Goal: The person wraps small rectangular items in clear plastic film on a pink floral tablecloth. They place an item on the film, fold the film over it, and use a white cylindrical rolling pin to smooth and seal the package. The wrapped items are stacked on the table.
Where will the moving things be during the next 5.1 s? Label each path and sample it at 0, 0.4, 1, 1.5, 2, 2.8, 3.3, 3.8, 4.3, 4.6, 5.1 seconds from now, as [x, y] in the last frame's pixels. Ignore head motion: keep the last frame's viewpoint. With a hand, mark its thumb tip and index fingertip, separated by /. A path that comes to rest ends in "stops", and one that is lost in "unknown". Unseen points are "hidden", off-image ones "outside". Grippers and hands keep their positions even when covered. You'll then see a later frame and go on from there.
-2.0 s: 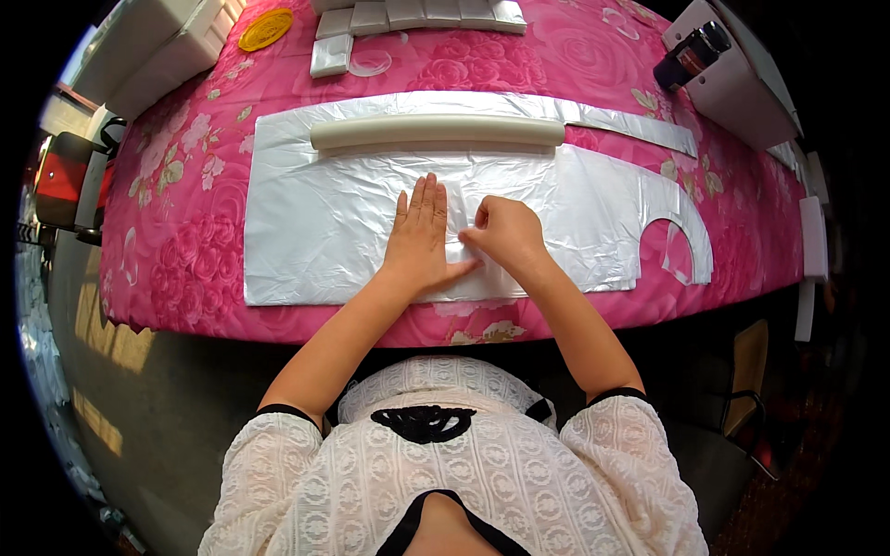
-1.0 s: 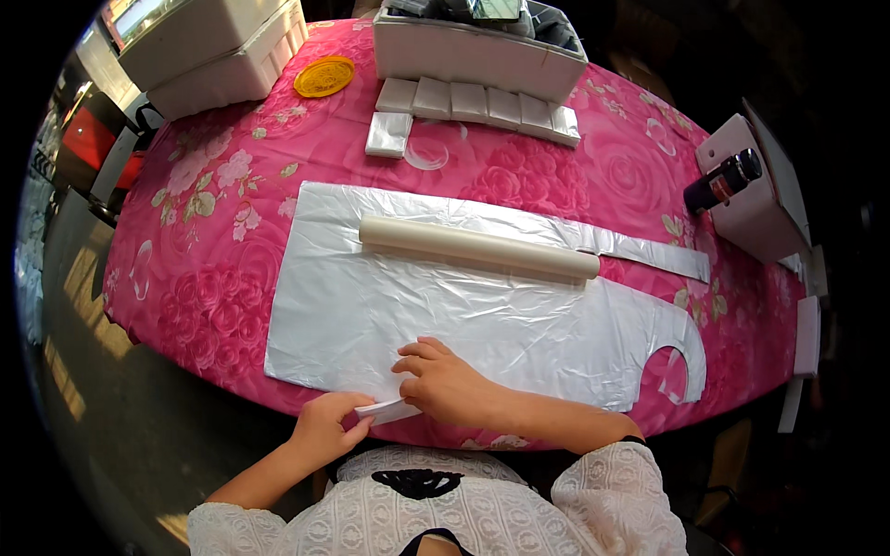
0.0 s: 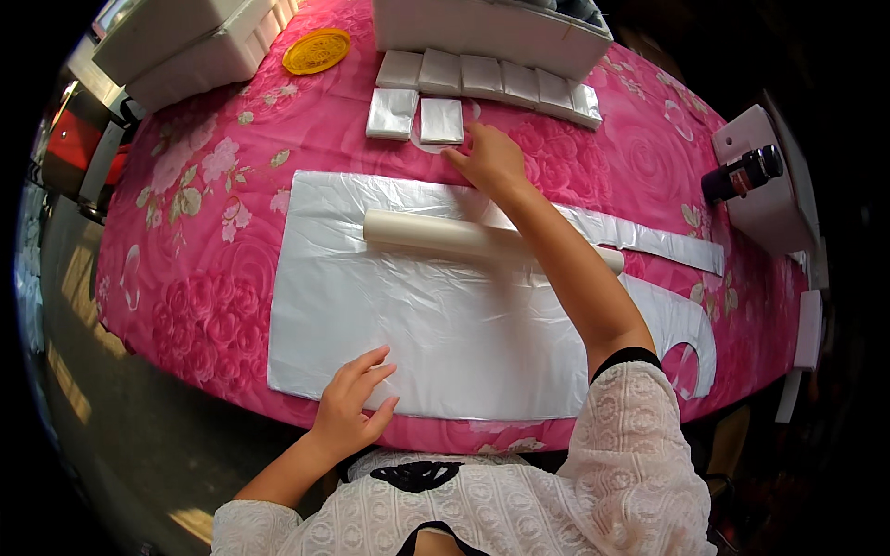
white cylindrical rolling pin: [492, 242] [520, 252] [558, 337] [571, 343] [604, 376] [575, 356] [581, 357] [590, 362] [597, 359] stops
thin white plastic apron: [473, 306] [473, 306] [473, 306] [523, 288] [518, 267] [432, 251] [434, 269] [427, 271] [423, 274] [439, 282] [426, 260]
left hand: [389, 402]/[390, 370] [436, 414]/[453, 383] [545, 390]/[562, 342] [559, 401]/[569, 360] [557, 355]/[552, 352] [312, 292]/[310, 274] [548, 355]/[557, 313] [538, 356]/[546, 309] [535, 356]/[543, 309] [537, 356]/[546, 311] [541, 351]/[549, 309]
right hand: [445, 161]/[466, 142] [590, 319]/[602, 285] [639, 332]/[648, 306] [696, 332]/[700, 331] [537, 408]/[544, 383] [537, 437]/[548, 433] [543, 442]/[550, 438] [564, 301]/[574, 324] [664, 216]/[655, 207] [748, 228]/[738, 205] [285, 297]/[309, 239]

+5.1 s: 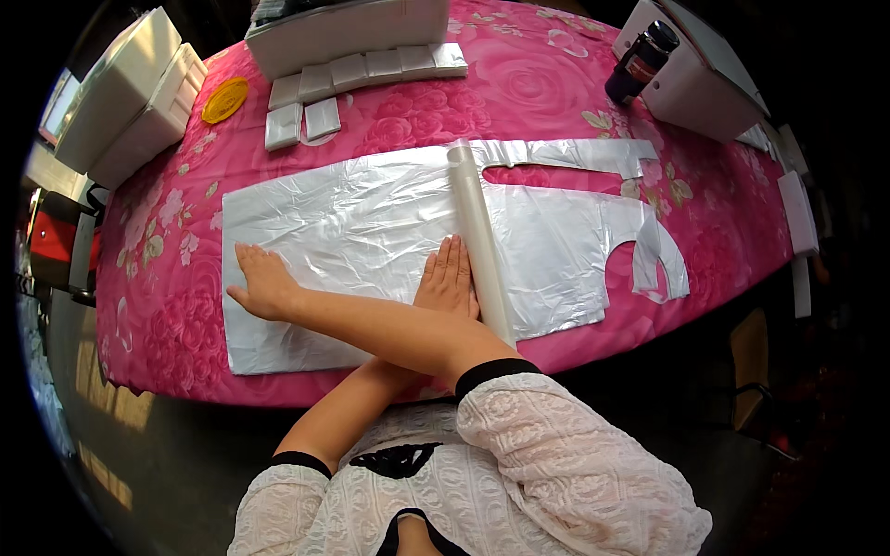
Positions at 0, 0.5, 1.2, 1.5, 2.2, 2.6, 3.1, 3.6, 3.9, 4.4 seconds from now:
white cylindrical rolling pin: [485, 259] [481, 272] [341, 310] [293, 307] [242, 315] [282, 269] [366, 232] [423, 277] [445, 239] [423, 262]
thin white plastic apron: [369, 250] [362, 266] [295, 284] [284, 279] [245, 286] [298, 223] [379, 181] [441, 197] [460, 171] [436, 198]
left hand: [468, 290]/[459, 245] [474, 289]/[466, 244] [273, 358]/[267, 332] [265, 411]/[262, 391] [304, 412]/[275, 385] [336, 436]/[345, 381] [408, 386]/[415, 355] [408, 402]/[435, 376] [422, 382]/[450, 352] [447, 388]/[445, 354]
right hand: [225, 293]/[237, 245] [452, 283]/[441, 249] [331, 437]/[298, 403] [334, 349]/[306, 316] [242, 332]/[220, 298] [273, 301]/[292, 232] [339, 261]/[345, 210] [398, 262]/[390, 214] [420, 256]/[407, 206] [381, 288]/[393, 225]

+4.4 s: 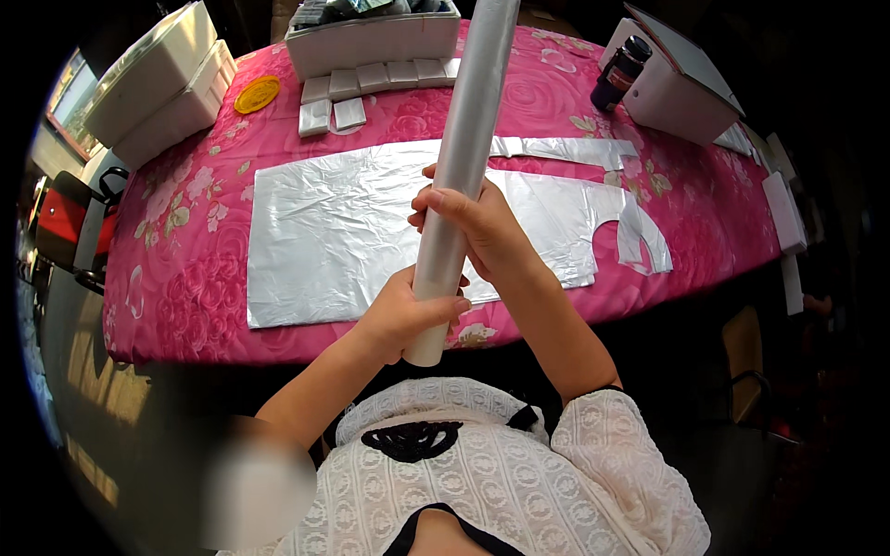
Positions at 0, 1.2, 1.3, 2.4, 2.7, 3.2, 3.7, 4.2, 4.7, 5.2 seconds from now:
white cylindrical rolling pin: [459, 174] [378, 316] [377, 315] [409, 305] [422, 243] [422, 244] [546, 187] [425, 245] [416, 183] [416, 187]
thin white plastic apron: [464, 146] [387, 299] [385, 298] [453, 230] [425, 237] [425, 225] [430, 246] [429, 274] [431, 283] [435, 282]
left hand: [467, 301]/[462, 284] [354, 374]/[362, 383] [354, 376]/[361, 384] [330, 355]/[335, 325] [404, 300]/[412, 253] [445, 362]/[439, 299] [447, 361]/[450, 300] [440, 369]/[463, 325] [424, 362]/[445, 336] [424, 354]/[447, 339]
right hand: [427, 192]/[429, 171] [427, 213]/[428, 222] [424, 216]/[426, 225] [493, 159]/[494, 166] [443, 167]/[443, 172] [437, 225]/[432, 201] [556, 210]/[551, 183] [448, 246]/[423, 234] [435, 242]/[420, 231] [450, 301]/[432, 292]

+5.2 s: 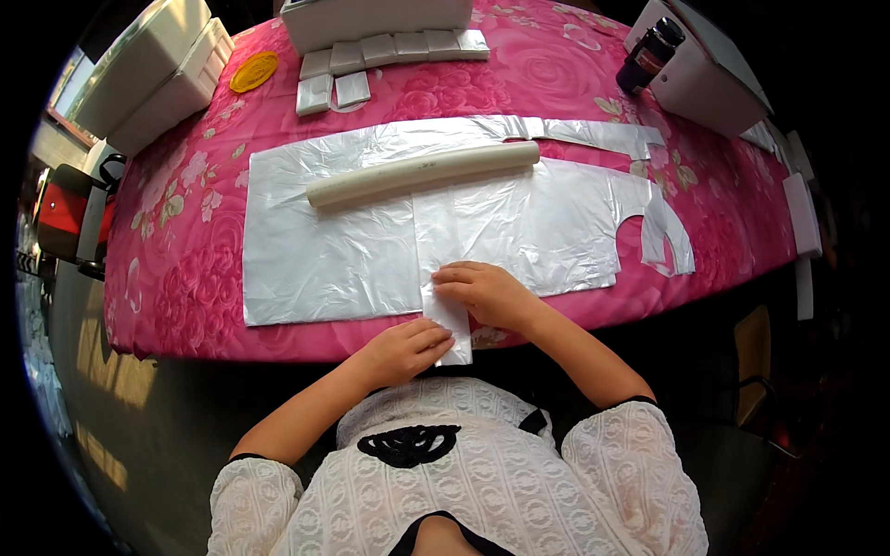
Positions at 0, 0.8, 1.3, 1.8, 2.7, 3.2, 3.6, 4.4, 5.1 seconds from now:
thin white plastic apron: [442, 278] [442, 275] [432, 229] [436, 229] [438, 234] [439, 259] [438, 263] [433, 234] [442, 239]
left hand: [429, 355]/[454, 341] [428, 307]/[438, 277] [435, 270]/[408, 222] [462, 319]/[440, 257] [424, 277]/[428, 271] [428, 313]/[439, 285] [419, 314]/[436, 276] [414, 241]/[386, 208] [460, 271]/[424, 204]
right hand: [458, 298]/[439, 288] [467, 289]/[452, 277] [456, 246]/[460, 259] [455, 257]/[462, 257] [469, 243]/[439, 216] [458, 279]/[444, 270] [465, 279]/[452, 270] [456, 236]/[460, 248] [459, 260]/[469, 245]

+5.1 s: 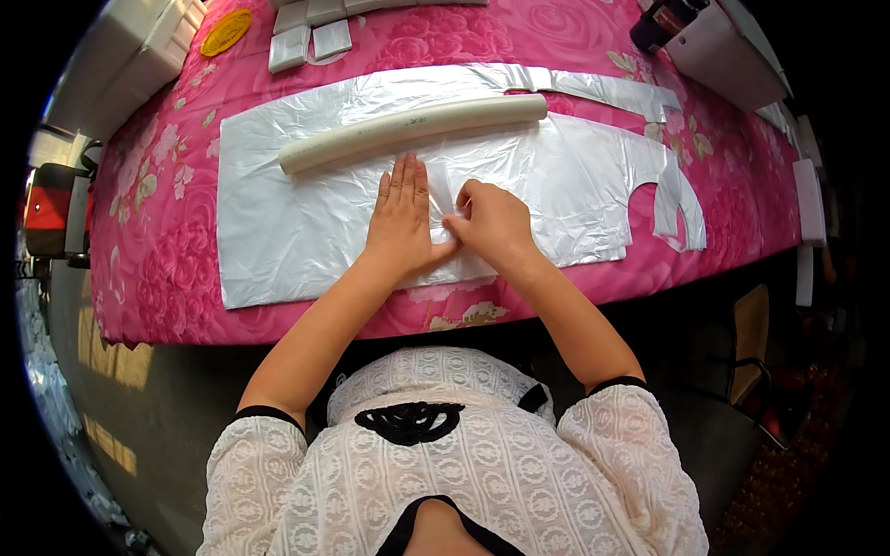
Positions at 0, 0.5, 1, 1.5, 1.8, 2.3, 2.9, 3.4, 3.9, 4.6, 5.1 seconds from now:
white cylindrical rolling pin: [413, 126] [413, 126] [413, 126] [413, 126] [413, 126] [430, 139] [452, 202] [463, 202] [468, 201] [477, 195] [489, 194]
thin white plastic apron: [435, 202] [420, 195] [335, 349] [351, 37] [351, 35] stops
thin white plastic apron: [463, 170] [463, 170] [463, 170] [463, 170] [463, 170] [463, 170] [463, 170] [463, 170] [510, 172] [516, 164] [497, 182]
left hand: [456, 235]/[416, 161] [368, 362]/[378, 340] [343, 361]/[341, 356] [336, 322]/[337, 287] [327, 325]/[331, 296] [330, 295]/[338, 278] [463, 240]/[443, 176] [464, 237]/[452, 182] [476, 234]/[461, 174] [497, 217]/[481, 155] [508, 220]/[500, 161]
right hand: [455, 223]/[466, 206] [379, 215]/[380, 173] [339, 348]/[325, 330] [364, 41]/[367, 44] [360, 38]/[378, 40] [501, 158]/[494, 121] [524, 214]/[532, 172] [653, 177]/[669, 152] [570, 174]/[587, 145] [546, 189]/[551, 153] [680, 196]/[685, 187]

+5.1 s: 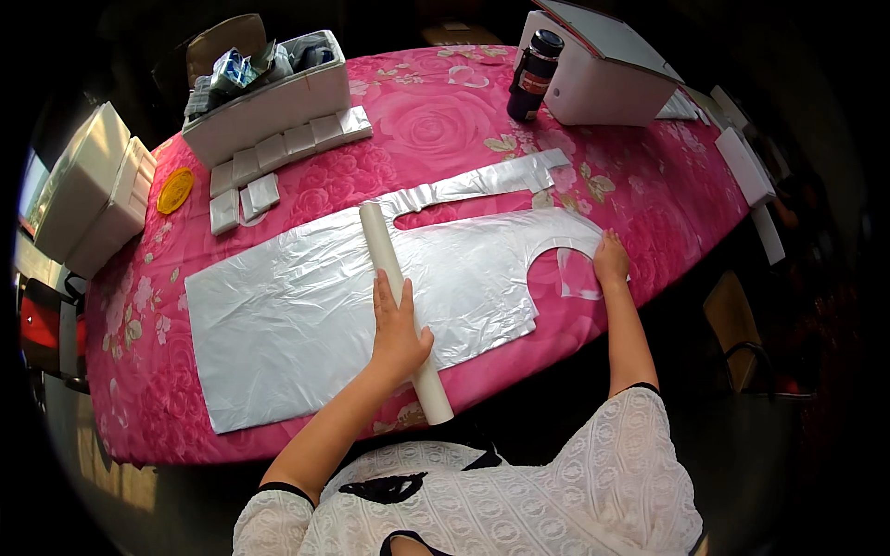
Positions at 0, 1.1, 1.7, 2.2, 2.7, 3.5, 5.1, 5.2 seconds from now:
white cylindrical rolling pin: [402, 313] [399, 310] [411, 308] [419, 312] [412, 315] [412, 315] [285, 355] [288, 355]
thin white plastic apron: [424, 292] [390, 311] [326, 319] [319, 322] [316, 317] [314, 314] [244, 341] [248, 342]
left hand: [425, 330]/[405, 282] [373, 333]/[379, 338] [222, 348]/[222, 346] [397, 343]/[387, 302] [407, 347]/[392, 305] [408, 352]/[393, 308] [219, 447]/[220, 427] [228, 456]/[233, 437]
right hand: [597, 242]/[600, 231] [407, 400]/[406, 385] [436, 409]/[455, 406] [442, 410]/[464, 412] [379, 228]/[395, 248] [499, 97]/[488, 89] [277, 412]/[253, 390] [284, 389]/[261, 363]

